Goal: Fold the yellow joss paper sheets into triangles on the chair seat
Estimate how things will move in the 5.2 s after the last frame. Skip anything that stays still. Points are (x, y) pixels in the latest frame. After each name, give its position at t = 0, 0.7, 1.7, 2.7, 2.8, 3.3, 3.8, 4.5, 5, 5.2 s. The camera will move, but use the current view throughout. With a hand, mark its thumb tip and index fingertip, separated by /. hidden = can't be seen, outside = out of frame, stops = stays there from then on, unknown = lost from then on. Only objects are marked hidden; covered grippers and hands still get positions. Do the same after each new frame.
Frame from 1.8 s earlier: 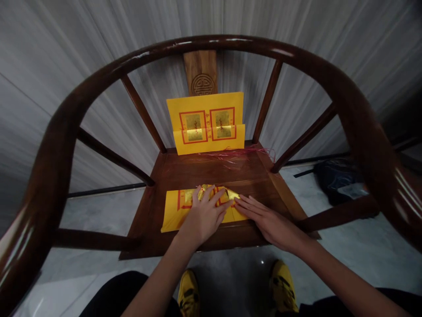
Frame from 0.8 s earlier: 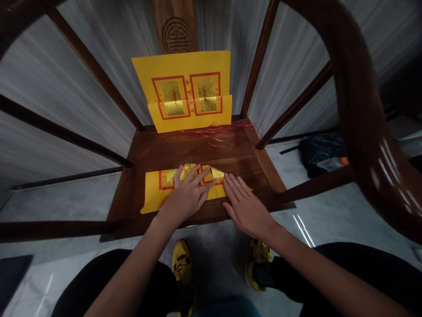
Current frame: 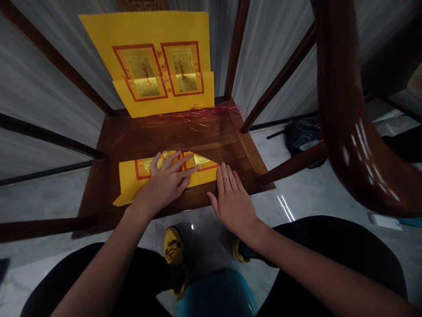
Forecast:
tied bundle of folded yellow joss paper: (171, 173) (176, 173) (177, 173) (177, 173) (178, 172) (177, 172) (178, 171) (150, 176) (151, 176) (154, 178)
left hand: (188, 175)/(200, 168) (188, 175)/(199, 168) (188, 174)/(199, 167) (186, 175)/(197, 167) (187, 175)/(198, 167) (187, 174)/(198, 166) (188, 175)/(197, 167) (176, 171)/(176, 159) (123, 185)/(132, 185) (129, 188)/(130, 196)
right hand: (208, 192)/(219, 168) (233, 170)/(234, 164) (200, 179)/(208, 156) (195, 169)/(193, 150) (197, 168)/(196, 149) (223, 184)/(230, 169) (212, 172)/(228, 173) (153, 165)/(166, 160) (168, 166)/(175, 153) (163, 170)/(172, 158)

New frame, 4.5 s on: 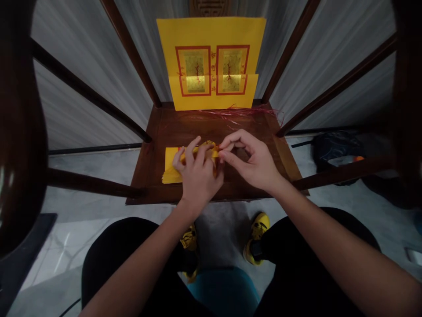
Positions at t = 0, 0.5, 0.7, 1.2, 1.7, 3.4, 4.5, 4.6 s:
tied bundle of folded yellow joss paper: (201, 161) (192, 163) (196, 165) (199, 160) (209, 167) (226, 174) stops
left hand: (218, 161)/(219, 151) (174, 166)/(179, 168) (178, 170)/(177, 177) (209, 182)/(194, 150) (202, 191)/(210, 188) unknown
right hand: (218, 150)/(223, 149) (206, 157)/(212, 146) (204, 159)/(211, 150) (206, 178)/(216, 161) (214, 207)/(217, 158) (234, 160)/(230, 156) (225, 198)/(225, 172) (227, 197)/(230, 171)

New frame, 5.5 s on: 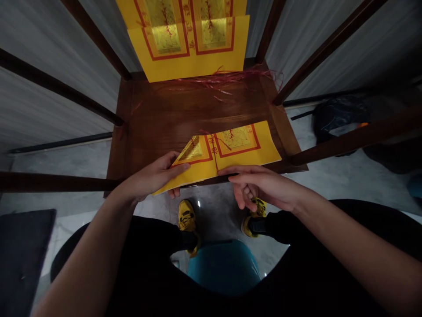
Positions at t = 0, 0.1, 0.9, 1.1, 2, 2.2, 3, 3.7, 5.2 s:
tied bundle of folded yellow joss paper: (213, 155) (215, 153) (211, 157) (214, 159) (219, 167) (220, 167) (216, 155) (229, 161) (226, 157)
left hand: (195, 166)/(189, 164) (195, 166)/(189, 164) (195, 170)/(186, 172) (192, 171)/(187, 173) (198, 176)/(189, 178) (199, 177)/(189, 178) (197, 161)/(196, 159) (207, 178)/(206, 192) (185, 183)/(172, 198)
right hand: (227, 178)/(218, 178) (228, 176)/(220, 176) (209, 146)/(209, 131) (214, 138)/(215, 137) (228, 140)/(223, 147) (227, 140)/(222, 146) (190, 190)/(180, 153) (199, 194)/(188, 165) (198, 188)/(182, 151)

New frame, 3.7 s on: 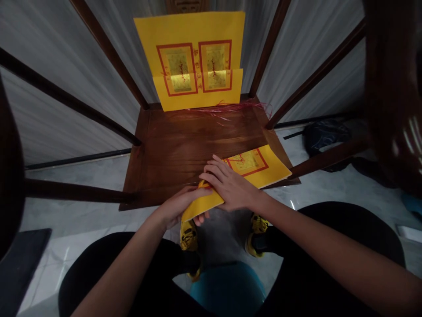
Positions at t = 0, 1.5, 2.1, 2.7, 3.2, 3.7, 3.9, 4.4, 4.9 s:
tied bundle of folded yellow joss paper: (232, 176) (229, 173) (230, 167) (231, 166) (233, 165) (233, 167) (231, 168) stops
left hand: (215, 190)/(213, 204) (196, 194)/(183, 209) (194, 180)/(184, 191) (214, 157)/(216, 153) (206, 153)/(202, 140) (210, 163)/(206, 151) (206, 168)/(198, 161) (201, 186)/(195, 168) (220, 157)/(224, 155)
right hand: (206, 206)/(197, 179) (204, 201)/(191, 167) (198, 191)/(193, 164) (206, 179)/(191, 164) (203, 175)/(197, 155) (201, 174)/(194, 155) (202, 171)/(197, 155) (202, 175)/(194, 160) (204, 179)/(194, 164)

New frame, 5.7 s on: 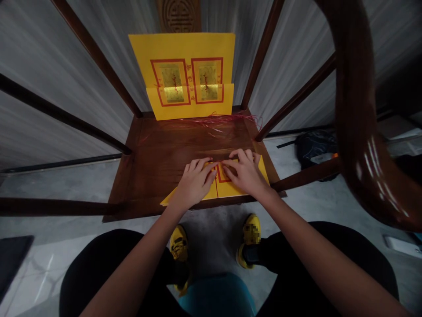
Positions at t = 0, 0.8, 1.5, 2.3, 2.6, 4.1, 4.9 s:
tied bundle of folded yellow joss paper: (217, 180) (217, 179) (205, 182) (200, 182) stops
left hand: (215, 172)/(218, 163) (215, 173)/(214, 159) (204, 175)/(205, 162) (222, 183)/(229, 168) (224, 185)/(230, 170) (225, 186)/(232, 173) (225, 186)/(231, 174)
right hand: (225, 167)/(221, 164) (247, 162)/(242, 161) (239, 193)/(226, 175) (242, 191)/(222, 175) (246, 179)/(235, 178) (241, 185)/(241, 178) (263, 185)/(247, 171)

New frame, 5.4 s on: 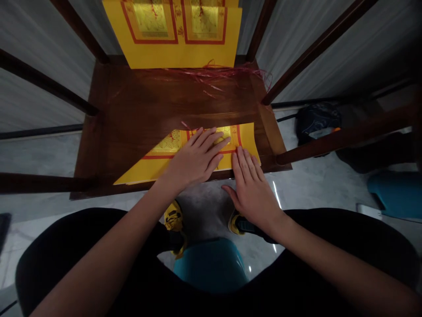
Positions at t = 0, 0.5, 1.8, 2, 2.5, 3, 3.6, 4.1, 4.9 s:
left hand: (222, 157)/(232, 140) (222, 157)/(231, 141) (212, 152)/(228, 141) (198, 143)/(202, 144) (149, 146)/(154, 158) (166, 159)/(173, 137) (159, 148)/(173, 137) (195, 134)/(200, 138) (202, 142)/(205, 127)
right hand: (222, 185)/(232, 151) (222, 186)/(234, 151) (238, 151)/(234, 145) (217, 175)/(210, 129) (178, 184)/(175, 158) (176, 177)/(171, 154) (168, 190)/(168, 153) (168, 192)/(170, 164) (240, 127)/(231, 132)

